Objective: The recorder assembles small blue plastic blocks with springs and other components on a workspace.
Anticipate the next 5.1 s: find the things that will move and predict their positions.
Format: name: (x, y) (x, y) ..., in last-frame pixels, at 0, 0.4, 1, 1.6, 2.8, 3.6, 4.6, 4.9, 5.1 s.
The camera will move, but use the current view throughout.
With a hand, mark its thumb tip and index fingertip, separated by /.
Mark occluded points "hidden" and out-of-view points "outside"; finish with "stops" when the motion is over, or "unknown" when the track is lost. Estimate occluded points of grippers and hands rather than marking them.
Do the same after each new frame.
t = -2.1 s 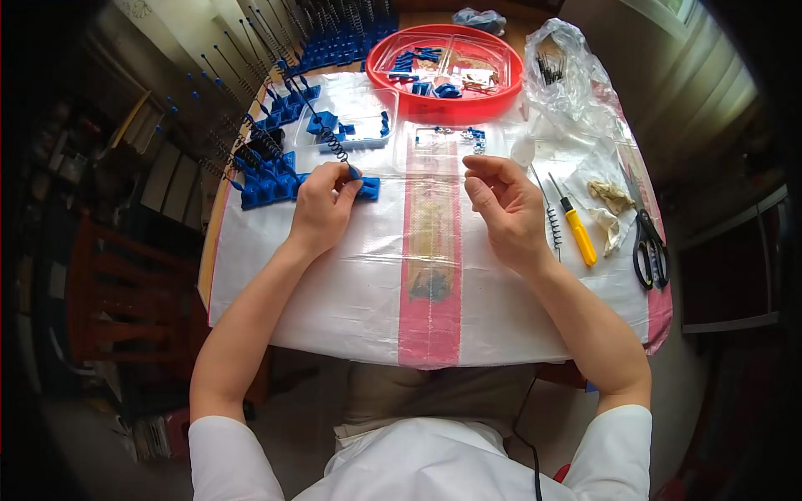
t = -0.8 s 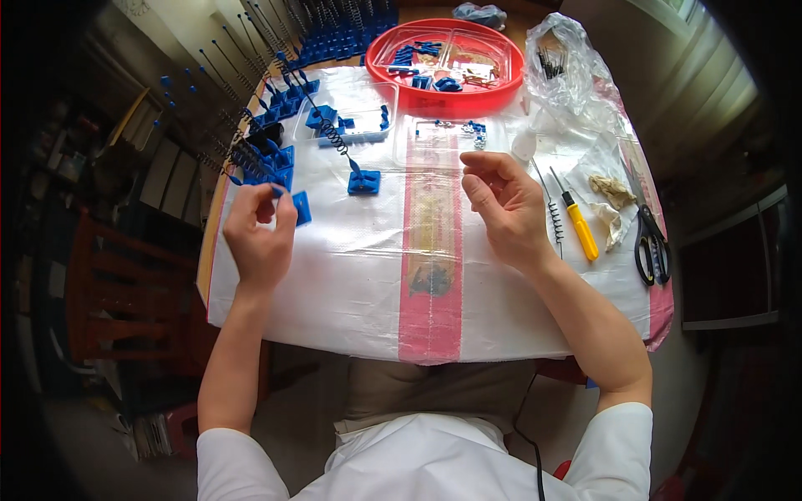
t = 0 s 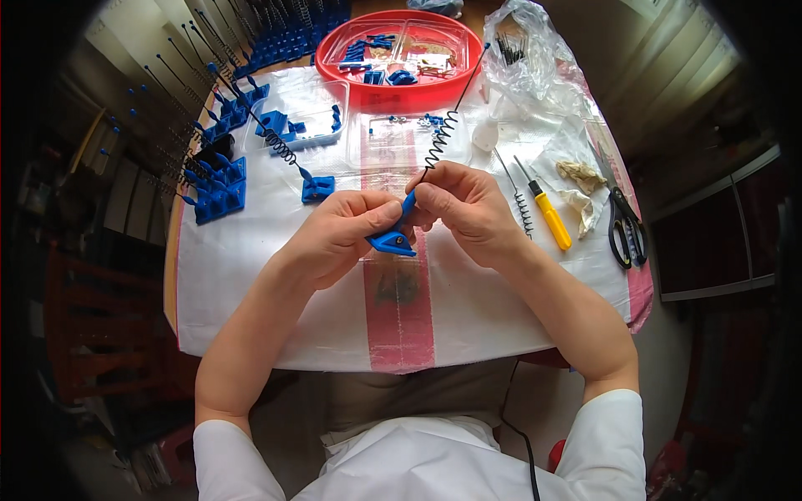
blue base with spring antenna: (393, 238) (387, 240) (388, 244) (390, 239) (390, 249) (383, 253) (376, 259) stops
left hand: (394, 200)/(415, 214) (392, 200)/(416, 221) (390, 205)/(414, 223) (391, 202)/(416, 216) (399, 215)/(406, 220) (401, 221)/(405, 228) (398, 233)/(391, 239) stops
right hand: (421, 192)/(410, 193) (417, 197)/(403, 199) (417, 199)/(401, 199) (416, 194)/(405, 199) (408, 202)/(405, 204) (453, 160)/(435, 159) (545, 107)/(535, 106) (550, 105)/(542, 105) (552, 105)/(541, 103)

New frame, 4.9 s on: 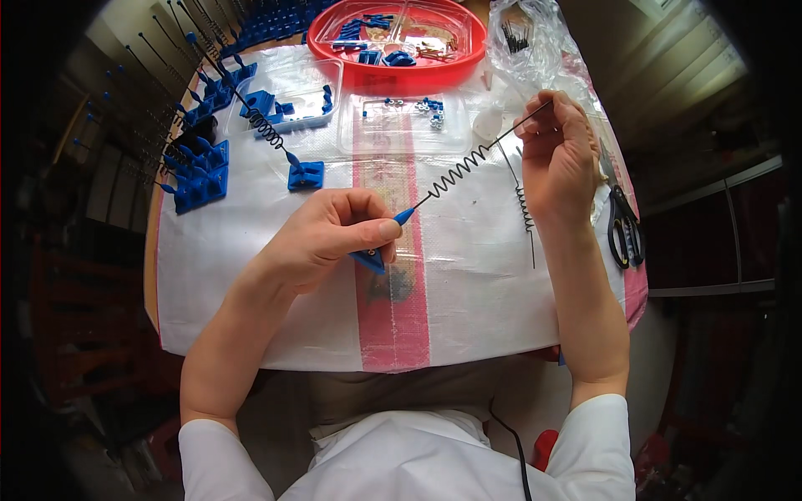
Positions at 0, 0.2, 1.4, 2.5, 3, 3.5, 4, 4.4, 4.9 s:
blue base with spring antenna: (371, 257) (371, 258) (249, 166) stops
blue base with spring antenna: (186, 199) (186, 199) (186, 199) (159, 213) (282, 248) (260, 226) (255, 230) (258, 229) (295, 233)
left hand: (396, 229)/(389, 233) (395, 228)/(388, 235) (242, 151)/(234, 147) (150, 205)/(153, 200) (304, 246)/(312, 242) (286, 222)/(286, 221) (286, 226)/(285, 224) (288, 225)/(288, 221) (315, 235)/(314, 228)
right hand: (563, 98)/(553, 97) (564, 98)/(554, 94) (530, 110)/(483, 106) (511, 114)/(472, 110) (468, 131)/(443, 119) (468, 131)/(459, 126) (471, 136)/(463, 132) (476, 133)/(466, 127) (404, 217)/(389, 171)

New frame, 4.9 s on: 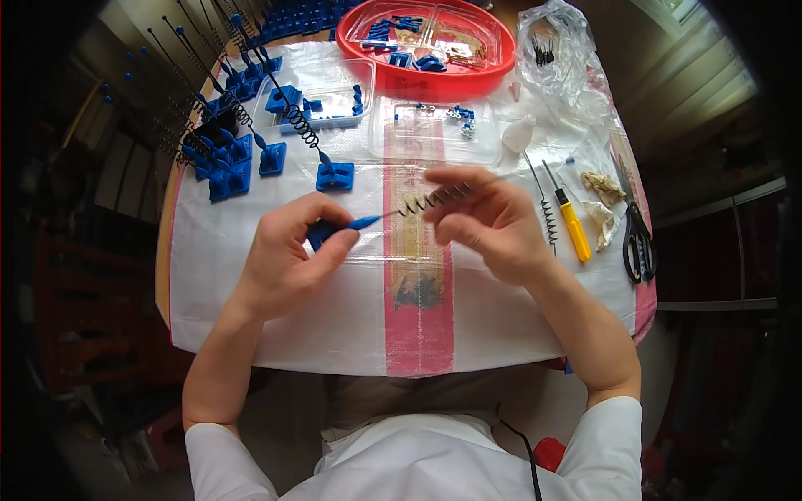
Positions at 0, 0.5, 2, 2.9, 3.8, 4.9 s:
blue base with spring antenna: (326, 233) (352, 211) (389, 257) (313, 247) (201, 190) (207, 190)
left hand: (348, 236)/(347, 229) (387, 215)/(383, 213) (413, 237)/(416, 243) (305, 231)/(322, 222) (195, 182)/(193, 176) (239, 244)/(234, 263)
right hand: (442, 225)/(428, 178) (463, 195)/(450, 175) (430, 237)/(421, 222) (456, 202)/(441, 167) (452, 204)/(436, 178) (454, 197)/(440, 187)

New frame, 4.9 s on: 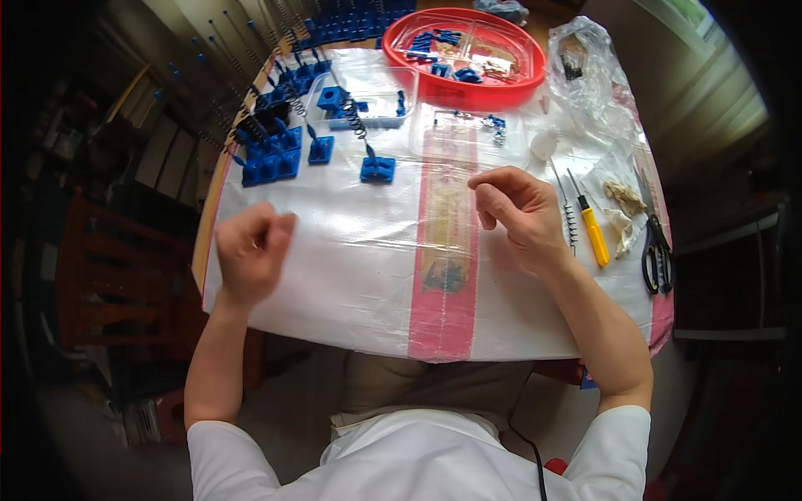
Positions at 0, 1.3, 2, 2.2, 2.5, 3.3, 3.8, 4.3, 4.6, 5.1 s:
blue base with spring antenna: (377, 169) (377, 169) (377, 169) (377, 169) (377, 169) (377, 169) (377, 169) (377, 169) (364, 169) (326, 177)
blue slotted base block: (467, 75) (467, 75) (467, 75) (467, 75) (467, 75) (463, 75) (457, 147) (461, 264) (465, 301) (456, 314)
left hand: (286, 217)/(279, 234) (451, 246)/(411, 255) (449, 236)/(448, 236) (459, 247)/(450, 245) (460, 249)/(452, 245) (457, 234)/(450, 234) (441, 176)/(460, 165) (454, 266)/(477, 256) (461, 304)/(485, 302) (448, 316)/(475, 319)
right hand: (481, 192)/(470, 184) (450, 270)/(487, 274) (466, 233)/(489, 227) (483, 118)/(488, 114) (480, 70)/(473, 70) (475, 67)/(470, 68) (481, 156)/(484, 146) (432, 180)/(436, 155) (371, 189)/(381, 169) (335, 194)/(348, 176)

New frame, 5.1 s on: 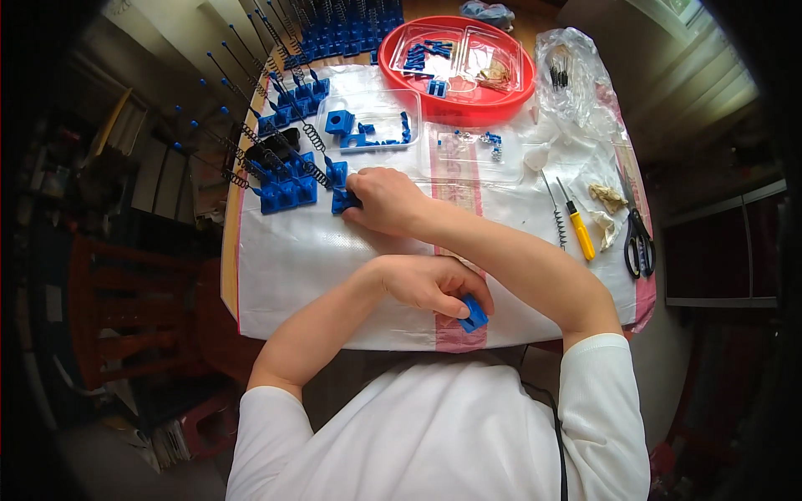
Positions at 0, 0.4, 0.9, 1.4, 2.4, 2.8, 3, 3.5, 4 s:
blue slotted base block: (472, 313) (473, 309) (453, 193) (457, 201) (448, 204) stops
blue plate with round hole: hidden hidden hidden hidden hidden hidden (352, 130) (358, 107) (455, 196)
left hand: (466, 316)/(487, 315) (467, 311)/(489, 305) (447, 202)/(448, 179) (447, 204)/(454, 178) (452, 204)/(454, 190) (461, 217)/(463, 203) (460, 217)/(462, 202) (454, 206)/(457, 188) (431, 187)/(457, 181)
right hand: (351, 215)/(360, 196) (366, 208)/(373, 181) (469, 200)/(461, 185) (466, 215)/(469, 202) (401, 146)/(400, 139) (361, 141)/(360, 131) (354, 144)/(357, 135) (363, 106)/(372, 105) (470, 210)/(476, 198)

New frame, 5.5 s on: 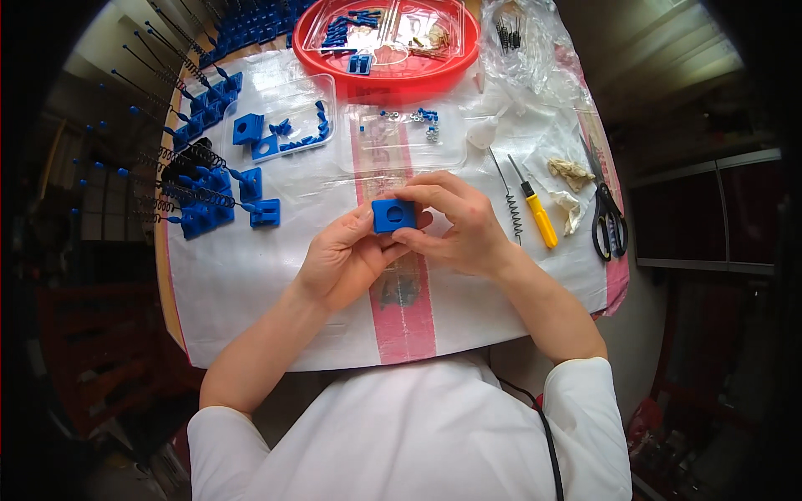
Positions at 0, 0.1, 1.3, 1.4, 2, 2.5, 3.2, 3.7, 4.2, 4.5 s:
blue slotted base block: (391, 222) (392, 221) (390, 218) (389, 218) (389, 217) (378, 211) (383, 210) (383, 206) (381, 227) (386, 230)
blue plate with round hole: (395, 214) (395, 213) (393, 210) (393, 211) (392, 210) (390, 208) (413, 200) (410, 187) (421, 181) (396, 205)
left hand: (367, 205)/(404, 193) (368, 204)/(404, 193) (366, 202)/(397, 186) (365, 202)/(396, 186) (362, 201)/(392, 184) (361, 200)/(386, 178) (359, 198)/(389, 186) (353, 194)/(386, 180) (370, 216)/(379, 201) (382, 212)/(387, 181)
right hand: (404, 233)/(402, 191) (406, 233)/(402, 193) (409, 237)/(407, 181) (409, 237)/(406, 181) (411, 234)/(403, 194) (416, 220)/(410, 214) (432, 189)/(426, 179) (429, 192)/(430, 179) (435, 182)/(434, 169) (412, 202)/(407, 195)

